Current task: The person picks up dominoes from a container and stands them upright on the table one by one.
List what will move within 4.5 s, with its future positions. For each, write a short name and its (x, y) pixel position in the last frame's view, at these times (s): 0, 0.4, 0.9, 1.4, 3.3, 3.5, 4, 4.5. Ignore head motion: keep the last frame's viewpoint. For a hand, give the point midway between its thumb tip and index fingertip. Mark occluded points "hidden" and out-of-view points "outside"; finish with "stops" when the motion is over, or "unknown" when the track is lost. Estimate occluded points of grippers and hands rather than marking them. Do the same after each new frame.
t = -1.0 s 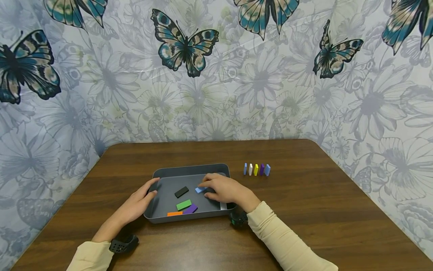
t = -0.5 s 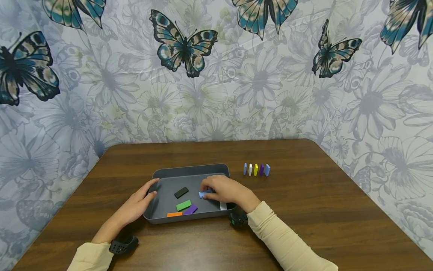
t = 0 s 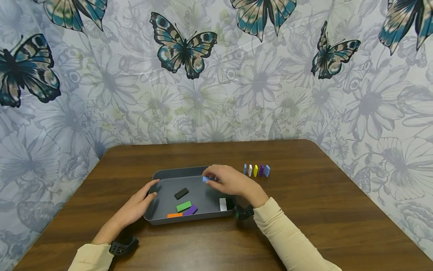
light blue domino: (206, 179) (219, 165) (234, 155) (250, 151) (273, 164) (272, 169) (273, 171) (274, 175)
right hand: (204, 182) (217, 167) (233, 157) (250, 152) (273, 165) (273, 169) stops

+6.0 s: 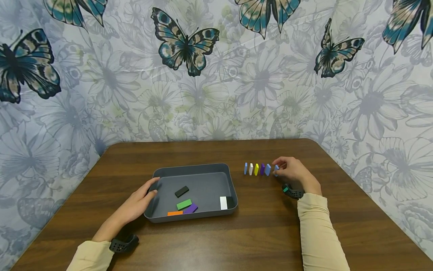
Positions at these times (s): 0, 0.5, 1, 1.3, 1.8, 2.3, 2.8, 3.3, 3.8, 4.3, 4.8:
right hand: (274, 170) (272, 172) (270, 172) (268, 171) (267, 172) (268, 172) (267, 160) (251, 153) (230, 162) (208, 182) (193, 201)

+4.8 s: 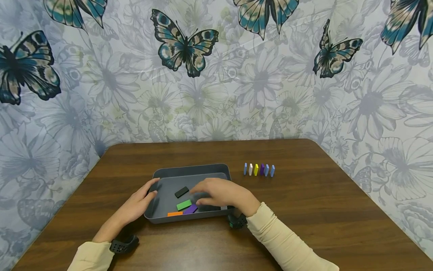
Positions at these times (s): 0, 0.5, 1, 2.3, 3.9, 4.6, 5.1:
purple domino: (191, 209) (191, 209) (189, 210) (198, 196) (215, 188) (218, 193) (221, 193)
right hand: (193, 201) (188, 209) (188, 212) (197, 199) (213, 191) (217, 194) (221, 194)

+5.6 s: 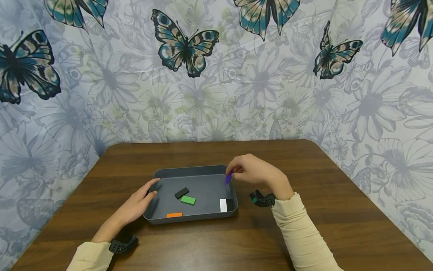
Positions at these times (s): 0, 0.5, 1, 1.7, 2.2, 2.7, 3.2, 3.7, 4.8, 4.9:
purple domino: (229, 178) (241, 176) (247, 181) stops
right hand: (231, 176) (243, 176) (249, 179) (248, 179) (246, 175) (230, 178) (214, 184) (195, 196) (191, 207) (192, 208)

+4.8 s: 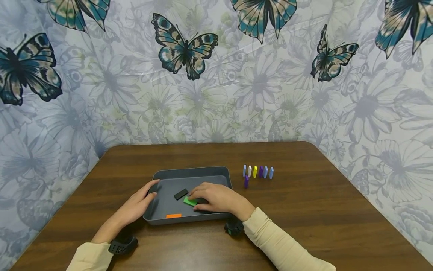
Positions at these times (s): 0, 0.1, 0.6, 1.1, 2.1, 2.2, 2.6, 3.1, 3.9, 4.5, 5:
green domino: (191, 202) (192, 201) (196, 200) (194, 194) (214, 176) (217, 173) (231, 164) (248, 165) (250, 180) stops
right hand: (190, 207) (191, 208) (192, 205) (191, 197) (212, 179) (216, 176) (229, 167) (247, 167) (253, 179) (251, 182) (244, 174)

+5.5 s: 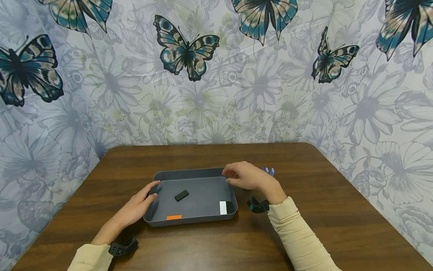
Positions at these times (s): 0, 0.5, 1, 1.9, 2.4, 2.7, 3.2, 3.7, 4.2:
right hand: (226, 180) (214, 190) (201, 200) (195, 206) (195, 206) (201, 207) (210, 209) (214, 211) (217, 212)

